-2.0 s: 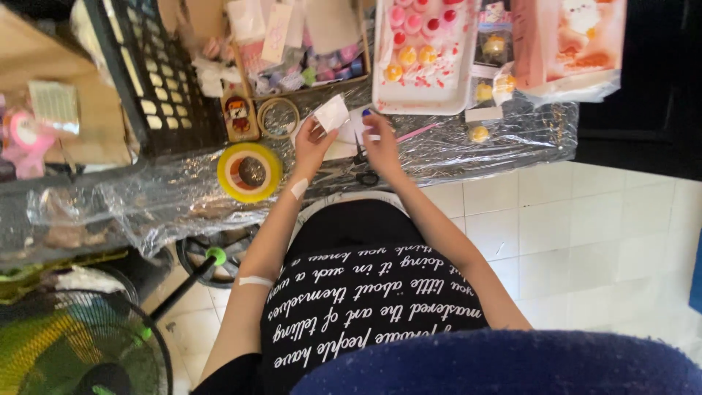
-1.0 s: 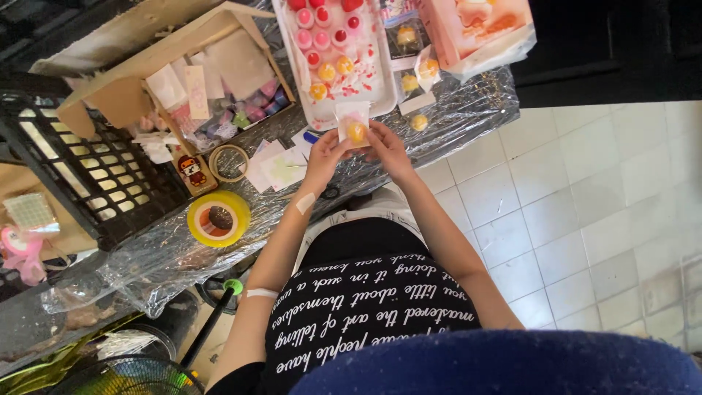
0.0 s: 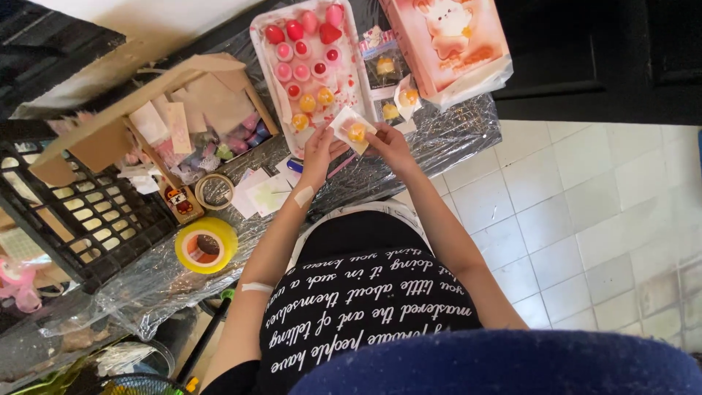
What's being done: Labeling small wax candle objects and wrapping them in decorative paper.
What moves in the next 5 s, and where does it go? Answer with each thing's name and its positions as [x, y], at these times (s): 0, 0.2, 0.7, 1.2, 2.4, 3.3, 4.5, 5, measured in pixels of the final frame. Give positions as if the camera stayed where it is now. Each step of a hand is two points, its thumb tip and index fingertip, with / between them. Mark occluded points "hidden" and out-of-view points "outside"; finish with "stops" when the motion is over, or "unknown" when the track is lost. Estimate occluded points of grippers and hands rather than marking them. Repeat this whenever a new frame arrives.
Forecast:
paper card with pink print: [352, 128] [352, 128] [349, 133] [355, 144] [350, 134] stops
yellow wax candle in clear bag: [356, 132] [356, 130] [352, 134] [354, 146] [353, 134] stops
left hand: [329, 129]/[333, 123] [335, 133]/[332, 121] [337, 134]/[336, 129] [341, 137]/[337, 136] [340, 138]/[342, 128] [344, 143]/[341, 128] [352, 152]/[342, 128] [349, 150]/[338, 125]
right hand: [368, 134]/[364, 128] [368, 132]/[363, 122] [364, 139]/[361, 124] [371, 132]/[367, 133] [376, 128]/[369, 125] [359, 138]/[357, 119] [368, 132]/[368, 123] [356, 147]/[358, 126]

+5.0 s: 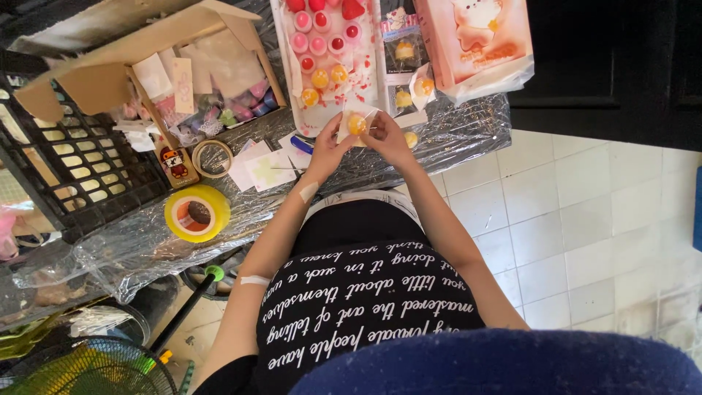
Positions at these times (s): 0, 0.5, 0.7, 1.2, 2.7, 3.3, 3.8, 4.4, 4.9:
paper card with pink print: [356, 124] [352, 131] [343, 126] [328, 112] [367, 94] [400, 70] [399, 69] [396, 78] [387, 80]
yellow wax candle in clear bag: [356, 124] [352, 130] [343, 125] [328, 112] [366, 96] [400, 72] [399, 72] [399, 80] [390, 86]
packaged yellow wax candle on card: [423, 86] [423, 86] [418, 95] [362, 127] [437, 117] [416, 109] stops
left hand: [354, 138]/[346, 111] [340, 121]/[347, 115] [328, 120]/[336, 111] [313, 113]/[317, 98] [373, 108]/[360, 79] [406, 75]/[395, 54] [393, 51]/[387, 54] [382, 69]/[380, 66] [370, 69]/[377, 67]
right hand: [362, 136]/[366, 115] [420, 79]/[406, 61] [420, 76]/[416, 76] [363, 107]/[363, 104] [426, 122]/[443, 109] [419, 124]/[423, 114] [418, 124]/[423, 117] stops

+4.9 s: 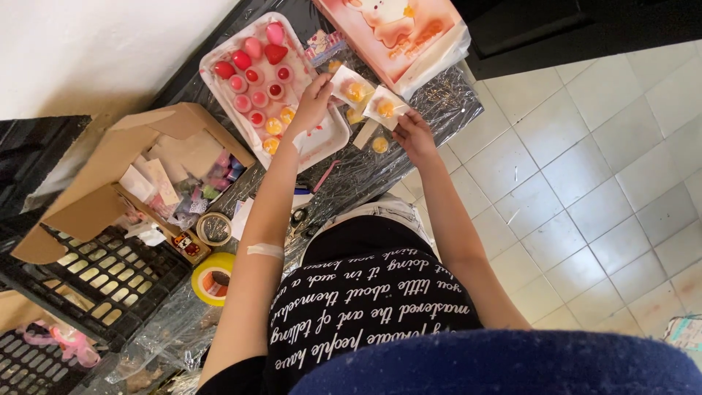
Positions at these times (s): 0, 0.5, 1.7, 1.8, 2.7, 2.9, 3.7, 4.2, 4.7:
paper card with pink print: [352, 88] [355, 83] [346, 87] [343, 88] [311, 158] [310, 156] [305, 161] [303, 174] [314, 179]
yellow wax candle in clear bag: [356, 92] [359, 84] [350, 90] [347, 91] [316, 160] [316, 158] [311, 166] [305, 177] [314, 183]
left hand: [332, 84]/[339, 79] [329, 82]/[341, 73] [321, 87]/[331, 77] [316, 90]/[325, 78] [288, 164]/[292, 152] [303, 171]/[292, 157] [308, 176]/[298, 160] [315, 179]/[289, 160] [301, 176]/[297, 160]
right hand: [400, 117]/[402, 111] [402, 116]/[405, 110] [399, 116]/[400, 110] [399, 118]/[400, 111] [332, 161]/[327, 157] [329, 160]/[325, 157] [324, 172]/[326, 169] [316, 202]/[313, 185] [324, 160]/[318, 157]

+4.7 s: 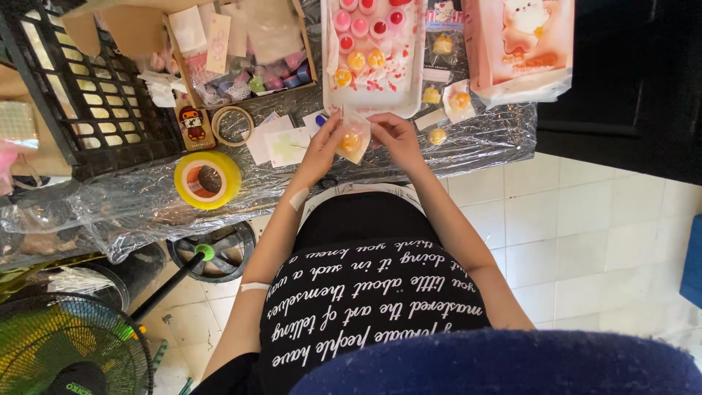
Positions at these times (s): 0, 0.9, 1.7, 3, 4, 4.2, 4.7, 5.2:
left hand: [342, 130]/[342, 112] [338, 129]/[341, 111] [329, 122]/[343, 124] [339, 153]/[345, 145] [342, 162]/[344, 134] [344, 161]/[345, 137] [340, 163]/[343, 136] [346, 167]/[352, 137]
right hand: [374, 126]/[369, 120] [389, 117]/[371, 118] [369, 149]/[357, 144] [381, 128]/[375, 119] [361, 142]/[361, 135] [362, 138]/[365, 135] [362, 146]/[363, 131] [364, 139]/[365, 136]

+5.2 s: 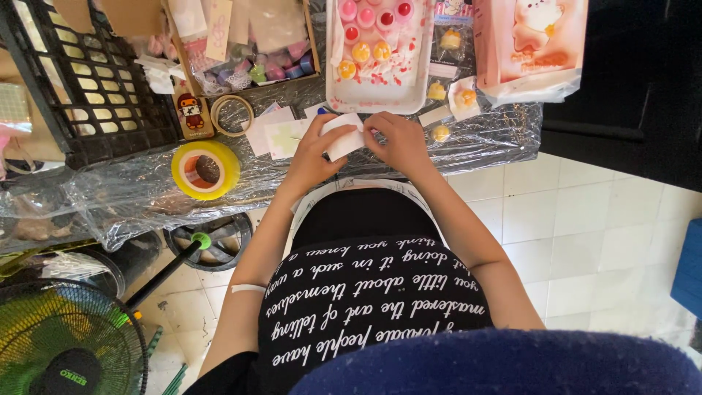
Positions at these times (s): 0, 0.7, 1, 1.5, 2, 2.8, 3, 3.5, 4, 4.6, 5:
paper card with pink print: [343, 136] [340, 135] [343, 135] [346, 130] [344, 127] [357, 123] [360, 120] [372, 123] [396, 104] [367, 97] [327, 120]
left hand: [346, 159]/[353, 128] [348, 155]/[351, 131] [349, 156]/[353, 133] [351, 154]/[347, 132] [357, 135]/[348, 128] [348, 132]/[344, 131] [356, 132]/[352, 129] [375, 150]/[368, 105] [366, 138]/[362, 111] [334, 126]/[335, 116] [326, 119]/[326, 111]
right hand: [365, 131]/[367, 128] [364, 130]/[365, 124] [367, 125]/[367, 122] [380, 117]/[375, 115] [362, 125]/[359, 128] [364, 129]/[359, 119] [360, 128]/[367, 126] [382, 123]/[385, 122] [418, 100]/[420, 101] [381, 125]/[383, 120] [359, 118]/[358, 112]

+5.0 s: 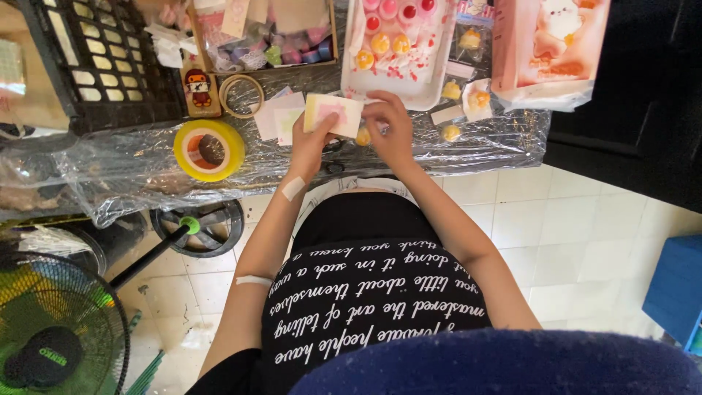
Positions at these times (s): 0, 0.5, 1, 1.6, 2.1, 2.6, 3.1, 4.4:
paper card with pink print: [333, 115] [330, 124] [322, 139] [292, 131] [276, 135] [273, 144] stops
black-handled scissors: [335, 159] [335, 159] [335, 159] [337, 144] [333, 159] [318, 167] [313, 169] [312, 169]
left hand: [333, 115]/[332, 107] [319, 127]/[329, 123] [322, 157]/[324, 131] [299, 155]/[285, 112] [278, 156]/[272, 117] [275, 151]/[275, 128] stops
right hand: [367, 116]/[367, 110] [356, 120]/[356, 108] [347, 123]/[347, 115] [354, 164]/[340, 145] [342, 185]/[344, 159] [326, 187]/[325, 166] [318, 187]/[320, 166] [317, 184]/[318, 165]

